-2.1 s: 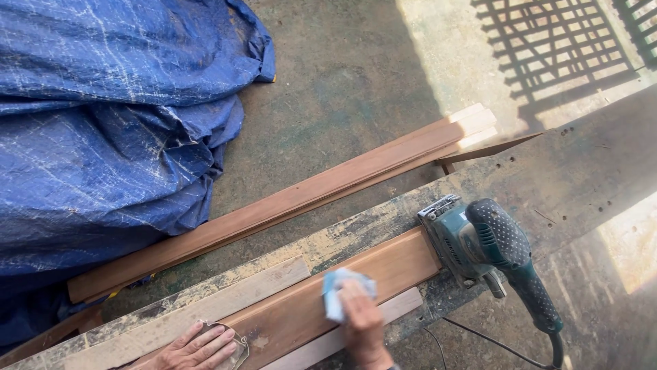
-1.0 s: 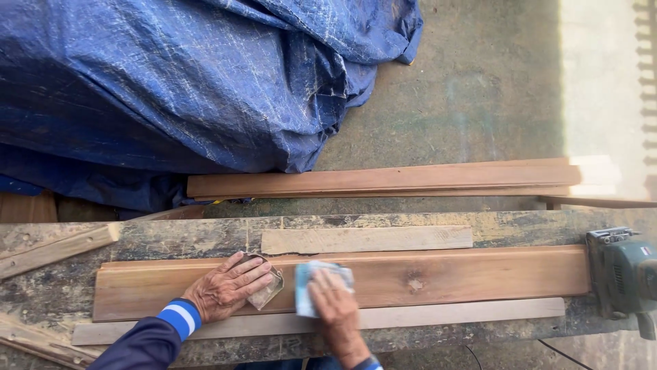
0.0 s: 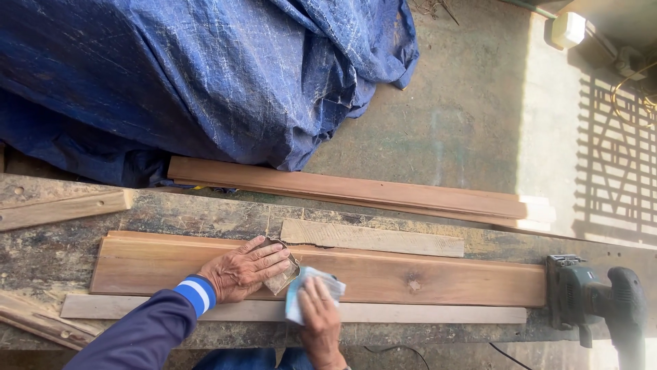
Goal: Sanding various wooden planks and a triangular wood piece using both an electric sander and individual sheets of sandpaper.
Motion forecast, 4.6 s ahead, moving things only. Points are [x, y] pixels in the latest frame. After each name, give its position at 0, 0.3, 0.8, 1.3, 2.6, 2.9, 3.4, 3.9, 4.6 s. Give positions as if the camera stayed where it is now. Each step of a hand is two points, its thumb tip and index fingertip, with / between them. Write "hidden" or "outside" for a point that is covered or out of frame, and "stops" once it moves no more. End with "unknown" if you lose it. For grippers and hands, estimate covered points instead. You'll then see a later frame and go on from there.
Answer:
blue and white sandpaper sheet: [312, 292] [434, 300] [405, 286] [346, 285] [347, 266] [440, 274] [421, 290] [355, 294] [389, 292]
left hand: [266, 282]/[289, 263] [266, 282]/[291, 263] [297, 284]/[283, 260] [297, 279]/[280, 259] [298, 282]/[281, 262] [300, 279]/[282, 260] [290, 285]/[278, 262] stops
right hand: [320, 300]/[321, 288] [415, 306]/[417, 294] [407, 297]/[395, 288] [358, 300]/[341, 295] [368, 285]/[348, 273] [438, 279]/[428, 272] [422, 297]/[411, 290] [372, 309]/[356, 299] [395, 300]/[380, 291]

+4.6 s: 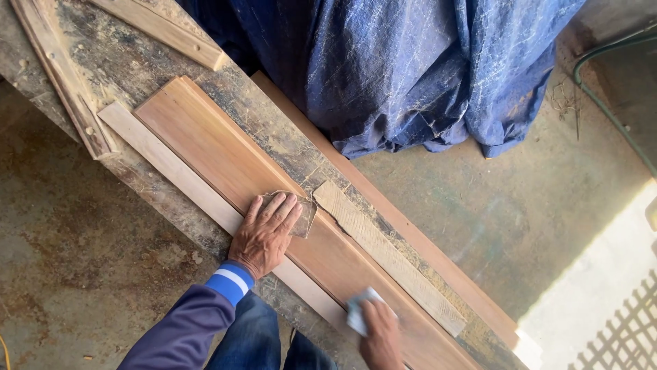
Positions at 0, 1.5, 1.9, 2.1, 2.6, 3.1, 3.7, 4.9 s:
blue and white sandpaper sheet: [366, 309] hidden hidden outside [420, 350] [414, 357] [396, 335] outside
folded brown sandpaper pad: [291, 214] outside [369, 303] outside [323, 257] [325, 258] [327, 256] [329, 251]
left hand: [291, 232]/[299, 204] outside [367, 316]/[382, 296] outside/[482, 364] [327, 274]/[333, 249] [332, 274]/[331, 248] [333, 273]/[333, 246] [335, 269]/[335, 244]

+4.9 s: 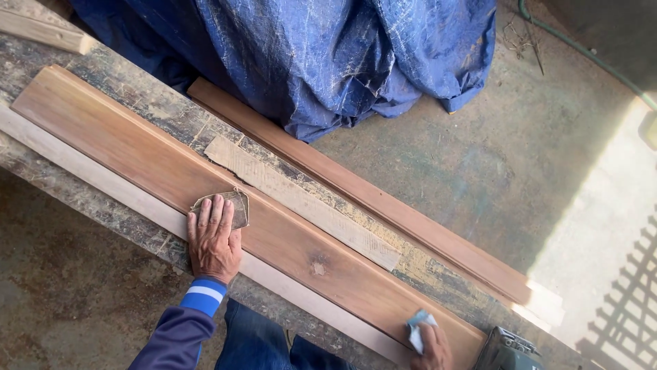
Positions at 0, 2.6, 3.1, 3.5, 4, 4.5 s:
blue and white sandpaper sheet: [422, 329] hidden [163, 179] [208, 201] [273, 230] [274, 245]
folded brown sandpaper pad: [225, 210] [80, 145] [49, 122] stops
left hand: [237, 227]/[229, 201] [96, 165]/[84, 134] [63, 147]/[51, 109] stops

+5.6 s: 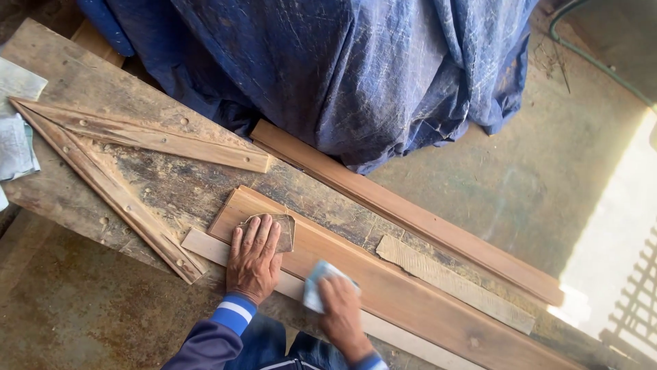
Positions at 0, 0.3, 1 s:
blue and white sandpaper sheet: [326, 286] [430, 337] [390, 278]
right hand: [329, 309]/[328, 288] [415, 348]/[419, 331] [386, 286]/[389, 273]

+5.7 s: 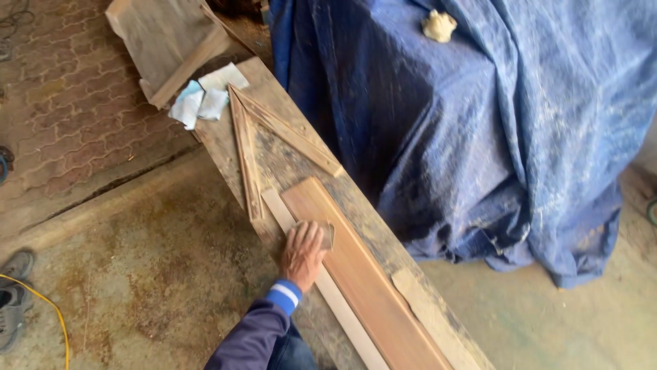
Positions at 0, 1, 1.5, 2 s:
folded brown sandpaper pad: [316, 234] hidden hidden [328, 278]

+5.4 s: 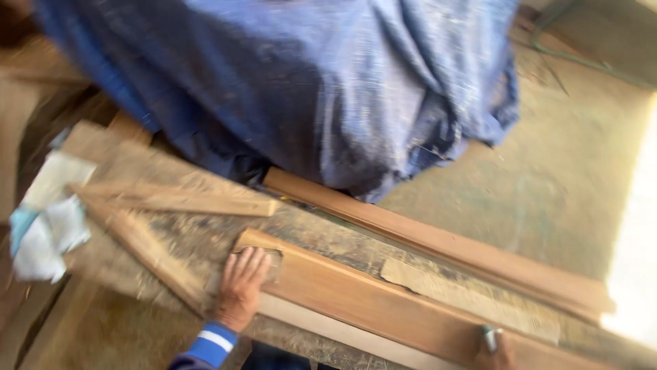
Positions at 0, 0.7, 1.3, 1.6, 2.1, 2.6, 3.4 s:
blue and white sandpaper sheet: [491, 337] [378, 287] [313, 306] [351, 305] [409, 333] [444, 345] [451, 330]
folded brown sandpaper pad: [261, 265] [238, 248] [253, 250] [254, 247] [243, 265] [272, 281] [310, 294]
left hand: [253, 278]/[267, 255] [225, 258]/[240, 244] [239, 257]/[253, 243] [237, 256]/[252, 243] [229, 279]/[255, 261] [261, 283]/[285, 274] [307, 309]/[315, 287]
right hand: [487, 358]/[490, 348] [375, 293]/[378, 290] [305, 310]/[310, 300] [342, 309]/[341, 306] [400, 337]/[400, 331] [441, 358]/[441, 348] [445, 334]/[452, 325]

